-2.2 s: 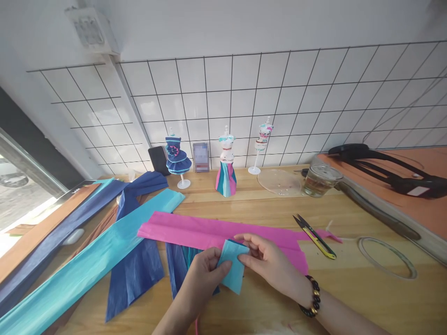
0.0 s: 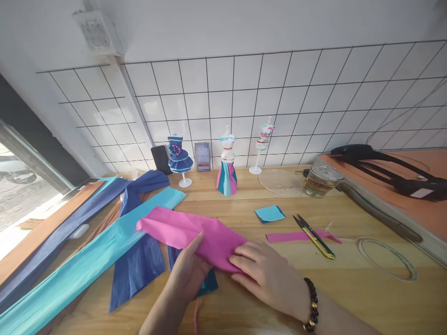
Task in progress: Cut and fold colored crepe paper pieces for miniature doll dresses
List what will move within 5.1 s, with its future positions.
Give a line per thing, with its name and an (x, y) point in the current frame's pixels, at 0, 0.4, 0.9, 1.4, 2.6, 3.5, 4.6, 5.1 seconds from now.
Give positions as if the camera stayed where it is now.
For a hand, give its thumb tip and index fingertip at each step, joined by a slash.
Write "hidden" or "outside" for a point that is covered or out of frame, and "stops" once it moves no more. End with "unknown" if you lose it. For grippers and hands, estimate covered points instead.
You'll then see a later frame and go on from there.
wide pink crepe paper sheet: (206, 238) (224, 255) (229, 250) (224, 241) (228, 244) (231, 246) stops
left hand: (208, 232)/(216, 229) (211, 236)/(217, 232) (207, 235)/(202, 241) (210, 237)/(208, 227) (205, 245)/(214, 229) (222, 258)/(230, 256) (214, 236)/(221, 241) (213, 237)/(218, 242)
right hand: (238, 273)/(228, 262) (247, 245)/(240, 236) (253, 239)/(246, 233) (249, 262)/(233, 242) (274, 245)/(262, 240) (299, 273)/(292, 272) (309, 286)/(291, 284) (304, 298)/(291, 296)

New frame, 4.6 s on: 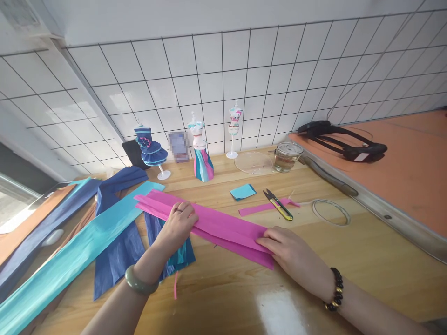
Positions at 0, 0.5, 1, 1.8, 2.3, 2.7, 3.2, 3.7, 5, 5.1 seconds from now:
left hand: (191, 219)/(197, 223) (189, 220)/(195, 224) (188, 223)/(195, 225) (183, 228)/(193, 224) (181, 229)/(193, 224) (179, 230)/(192, 224) (181, 231)/(193, 225) (201, 225)/(197, 226) (208, 243)/(214, 222) (208, 243)/(214, 222)
right hand: (268, 244)/(256, 246) (263, 253)/(255, 255) (264, 253)/(258, 257) (262, 251)/(268, 260) (269, 256)/(260, 255) (272, 258)/(263, 258) (273, 261)/(263, 259) (277, 264)/(261, 259) (227, 284)/(223, 247) (232, 287)/(226, 249)

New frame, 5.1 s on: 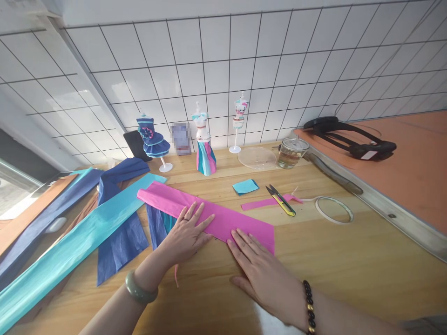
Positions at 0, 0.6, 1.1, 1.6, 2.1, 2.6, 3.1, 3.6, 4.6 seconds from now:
left hand: (209, 236)/(215, 215) (206, 232)/(208, 210) (194, 227)/(194, 205) (176, 205)/(174, 191) (175, 199)/(171, 185) (173, 197)/(156, 185) (173, 195)/(159, 186) (209, 240)/(210, 212) (215, 217)/(221, 220)
right hand: (233, 279)/(228, 242) (248, 282)/(248, 246) (249, 284)/(247, 245) (249, 281)/(248, 246) (248, 280)/(245, 244) (250, 281)/(246, 245) (251, 280)/(249, 243) (256, 254)/(248, 242) (257, 243)/(253, 230)

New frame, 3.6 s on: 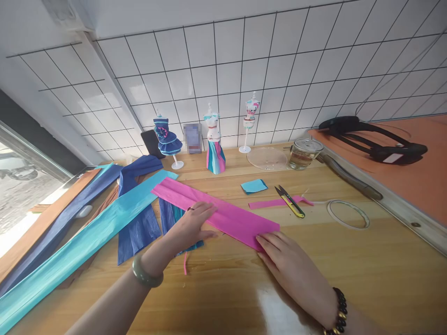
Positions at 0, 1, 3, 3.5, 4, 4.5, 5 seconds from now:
wide pink crepe paper sheet: (216, 213) (219, 212) (214, 221) (219, 215) (227, 213) (222, 228) (223, 228)
left hand: (217, 234)/(218, 208) (222, 213)/(229, 216) (166, 185)/(157, 186) (166, 175)/(161, 177) (172, 192)/(169, 199) (201, 213)/(201, 225) (215, 231)/(218, 241)
right hand: (262, 250)/(255, 239) (263, 239)/(260, 228) unknown

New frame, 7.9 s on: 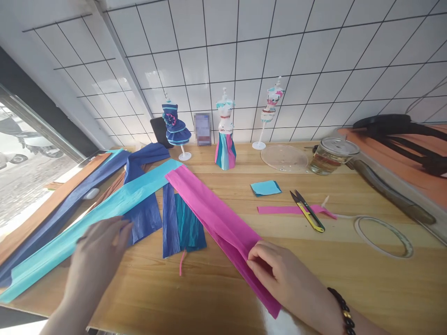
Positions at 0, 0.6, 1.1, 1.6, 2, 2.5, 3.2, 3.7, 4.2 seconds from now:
wide pink crepe paper sheet: (220, 224) (228, 229) (227, 229) (224, 225) (223, 223) (223, 222) (223, 220) stops
left hand: (129, 229)/(130, 227) (223, 223)/(234, 207) (234, 216)/(237, 222) (234, 217)/(239, 223) (230, 218)/(240, 219) stops
right hand: (254, 259)/(253, 271) (266, 243)/(269, 255) (289, 213)/(287, 207) (310, 213)/(299, 207) (284, 208)/(275, 203) (286, 209)/(273, 194) (268, 209)/(262, 202) (268, 208)/(260, 201) (273, 189)/(262, 184)

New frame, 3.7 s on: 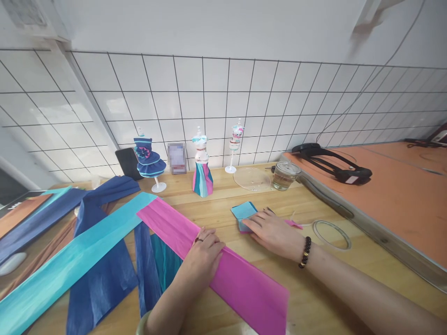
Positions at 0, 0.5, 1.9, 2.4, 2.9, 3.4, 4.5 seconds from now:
yellow and black thread snips: hidden hidden (282, 225) (275, 220) (268, 219) (274, 229) (274, 229)
narrow pink paper strip: (289, 222) (289, 222) (289, 222) (289, 222) (289, 222) (289, 222) (259, 222)
thin roll of tape: (332, 235) (332, 235) (332, 235) (332, 235) (332, 235) hidden (245, 208)
right hand: (253, 231)/(244, 225) (253, 211)/(243, 208) (280, 219)/(278, 215) (275, 221)/(278, 225) (273, 221)/(277, 225) unknown

